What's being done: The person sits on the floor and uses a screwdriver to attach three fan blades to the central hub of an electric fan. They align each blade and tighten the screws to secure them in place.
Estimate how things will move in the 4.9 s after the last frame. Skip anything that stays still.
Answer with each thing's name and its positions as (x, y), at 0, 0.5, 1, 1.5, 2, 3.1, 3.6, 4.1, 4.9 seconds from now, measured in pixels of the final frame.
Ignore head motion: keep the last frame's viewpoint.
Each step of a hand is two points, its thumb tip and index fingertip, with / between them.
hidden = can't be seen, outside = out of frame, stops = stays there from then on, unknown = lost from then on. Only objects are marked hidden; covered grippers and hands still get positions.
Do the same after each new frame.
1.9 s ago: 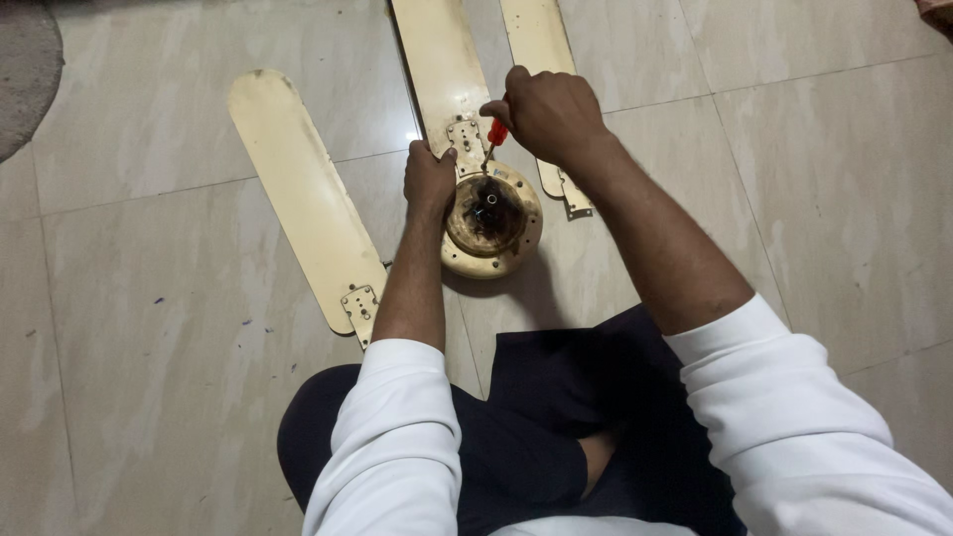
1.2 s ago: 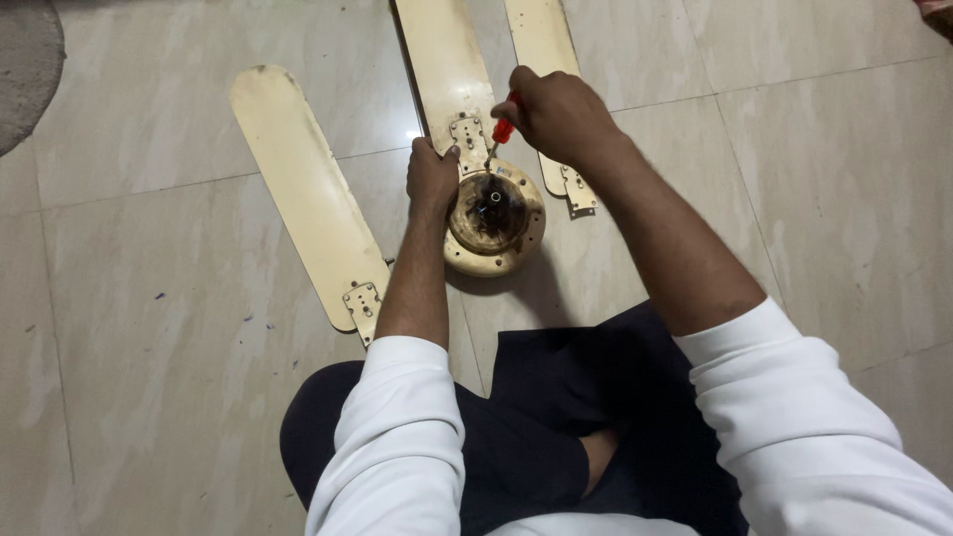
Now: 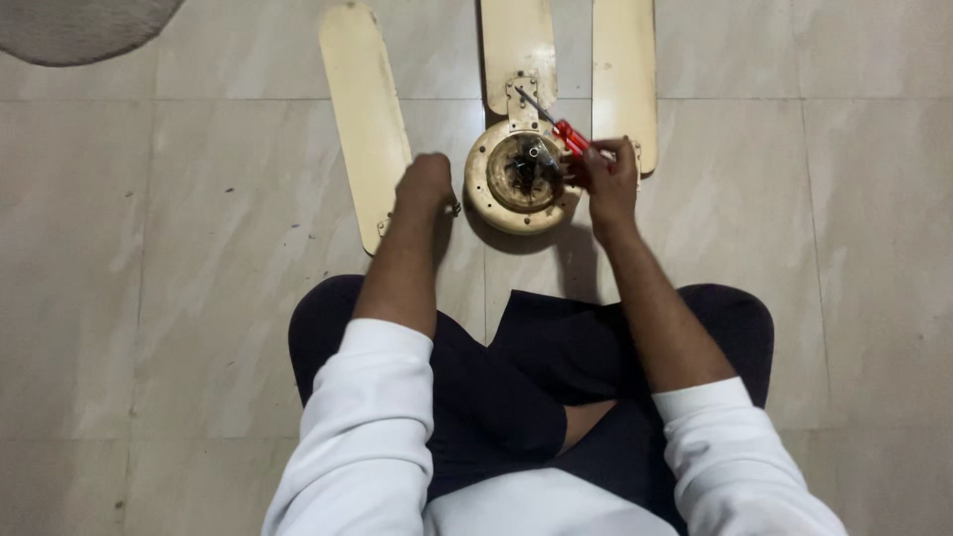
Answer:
round fan motor hub: (521, 176) (533, 179) (536, 174) (540, 179) (548, 180) (555, 186) (555, 187) (553, 185) (542, 177)
left hand: (446, 197)/(439, 178) (440, 183)/(443, 180) (512, 121)/(515, 110) (517, 130)/(521, 119) (518, 138)/(525, 129) (534, 133)/(539, 120) (528, 136)/(533, 127) (528, 134)/(531, 127) (520, 124)/(520, 109)
right hand: (589, 147)/(593, 144) (587, 150)/(588, 147) (587, 148)/(584, 147) (582, 157)/(579, 154) (587, 159)/(586, 155) (595, 163)/(593, 160) (595, 165)/(593, 161) (596, 164)/(593, 161) (590, 157)/(590, 154)

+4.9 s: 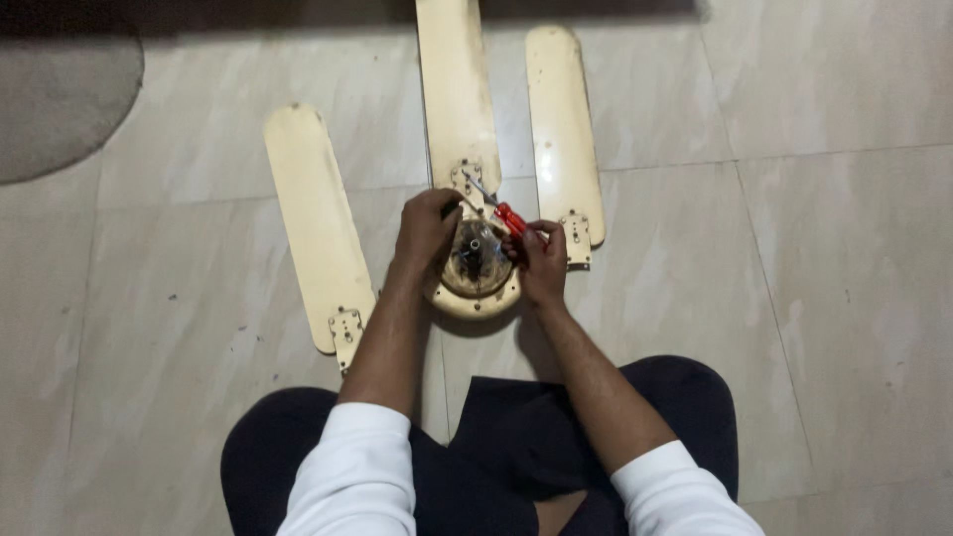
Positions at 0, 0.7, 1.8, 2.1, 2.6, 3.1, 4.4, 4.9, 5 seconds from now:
cream fan blade: (456, 89) (452, 104) (449, 101) (450, 102) (468, 102) (453, 102) (474, 97) stops
left hand: (458, 209)/(458, 196) (443, 196)/(445, 201) (445, 203)/(459, 207) (445, 198)/(458, 205) (443, 190)/(450, 191) (444, 195)/(449, 198) (475, 217)/(472, 208) stops

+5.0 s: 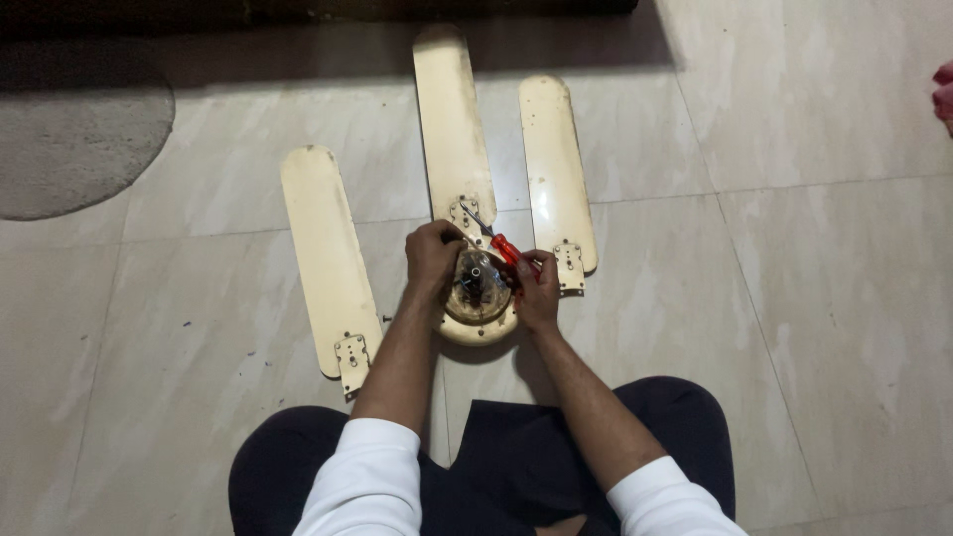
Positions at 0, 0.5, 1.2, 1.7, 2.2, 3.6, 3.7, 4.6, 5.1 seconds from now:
red-handled screwdriver: (502, 246) (507, 247) (509, 251) (511, 248) (513, 248) (515, 248) (514, 248) (491, 189) (489, 193)
round fan motor hub: (478, 292) (479, 296) (480, 299) (484, 297) (489, 296) (488, 299) (488, 298) (477, 267) (478, 265)
left hand: (460, 244)/(460, 235) (470, 246)/(467, 240) (470, 246)/(470, 228) (470, 249)/(475, 243) (471, 245)/(470, 240) (474, 250)/(469, 241) (473, 248)/(467, 244) (465, 264)/(462, 269) (483, 290)/(480, 284)
right hand: (522, 262)/(525, 257) (528, 265)/(531, 258) (531, 269)/(533, 263) (533, 266)/(534, 261) (535, 264)/(536, 258) (535, 264)/(536, 260) (535, 264)/(536, 259) (499, 174)/(509, 177) (494, 177)/(505, 179)

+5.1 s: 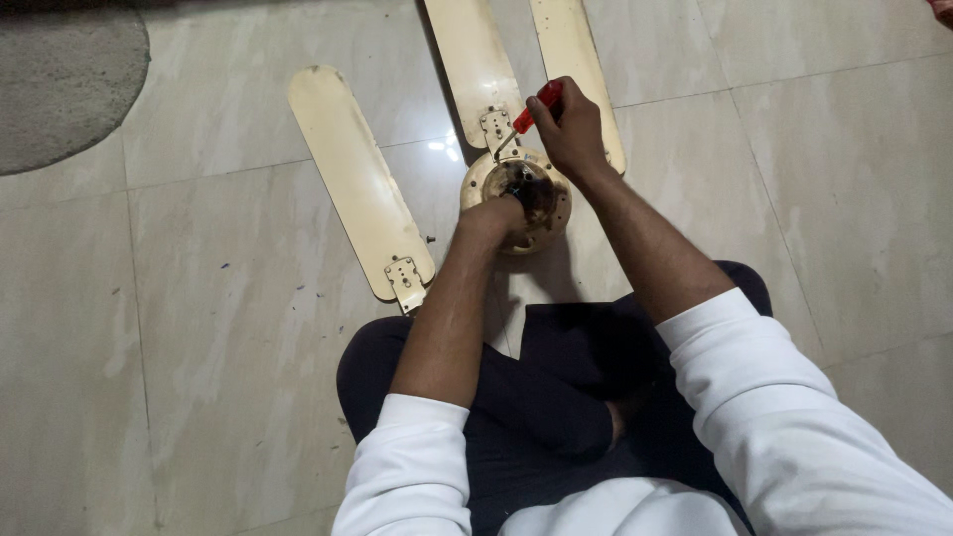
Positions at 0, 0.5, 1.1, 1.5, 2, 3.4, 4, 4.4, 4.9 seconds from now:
red-handled screwdriver: (526, 119) (519, 117) (515, 138) (512, 134) (521, 142) (521, 125) (498, 132) (508, 136) (498, 144)
round fan motor hub: (517, 199) (517, 200) (532, 218) (532, 218) (532, 218) (532, 218) (532, 218) (518, 216) (515, 212)
left hand: (515, 228)/(507, 222) (523, 246)/(510, 230) (515, 161)/(500, 127) (524, 134)/(517, 124) (523, 139)/(496, 101) (521, 145)/(526, 131) (509, 141)/(499, 111) (497, 192)/(495, 174) (497, 196)/(485, 173)
right hand: (532, 101)/(542, 103) (515, 106)/(531, 92) (497, 112)/(543, 127) (527, 138)/(510, 123) (525, 146)/(515, 129) (509, 130)/(528, 117) (499, 122)/(515, 117) (516, 129)/(509, 103) (502, 112)/(522, 126)

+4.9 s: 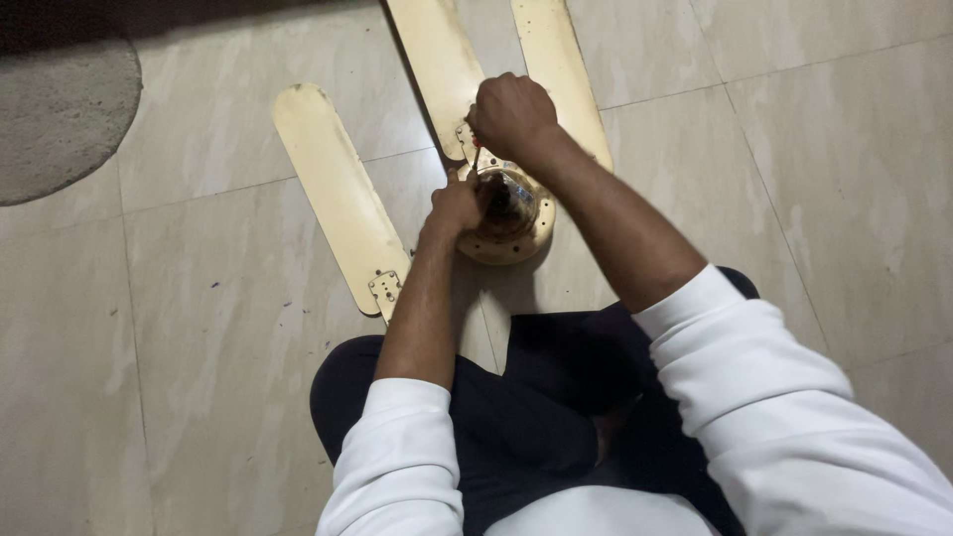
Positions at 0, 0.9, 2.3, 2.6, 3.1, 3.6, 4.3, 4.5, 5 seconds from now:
red-handled screwdriver: (478, 141) (513, 135) (545, 159) (544, 162) (544, 166) (546, 169) (554, 188) (554, 202) (553, 217)
cream fan blade: (438, 57) (459, 90) (462, 106) stops
cream fan blade: (557, 67) (557, 67) (557, 67) (557, 67) (557, 67) (557, 67) (557, 67) (557, 67) (582, 92)
left hand: (487, 195)/(475, 173) (486, 195)/(476, 183) (395, 216)/(402, 196) (420, 257)/(417, 239) (436, 243)/(431, 234) (446, 244)/(436, 220) (457, 254)/(445, 237) (450, 247)/(444, 236) (440, 231)/(432, 217)
right hand: (479, 109)/(500, 122) (520, 104)/(538, 127) (563, 174)/(543, 181) (561, 176)/(542, 182) (561, 180)/(542, 186) (563, 180)/(539, 191) (554, 201)/(560, 216) (546, 214)/(560, 220) (587, 182)/(613, 172)

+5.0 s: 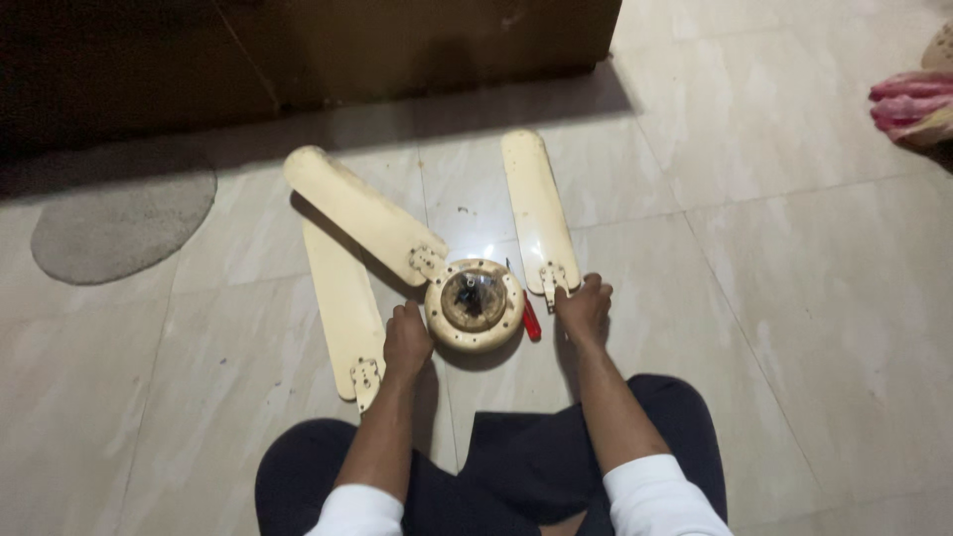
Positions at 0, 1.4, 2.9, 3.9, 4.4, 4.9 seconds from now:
cream fan blade: (365, 214) (362, 195) (337, 223) (337, 240) stops
cream fan blade: (541, 214) (558, 214) (572, 215) (576, 222) stops
left hand: (424, 324)/(418, 311) (486, 334)/(469, 273) (494, 325)/(465, 266) (427, 332)/(434, 330) (426, 336)/(427, 330) (454, 281)/(454, 274)
right hand: (559, 289)/(587, 281) (532, 270)/(527, 276) (525, 268)/(521, 283) (533, 307)/(533, 315) (528, 306)/(528, 312) (541, 277)/(542, 288)

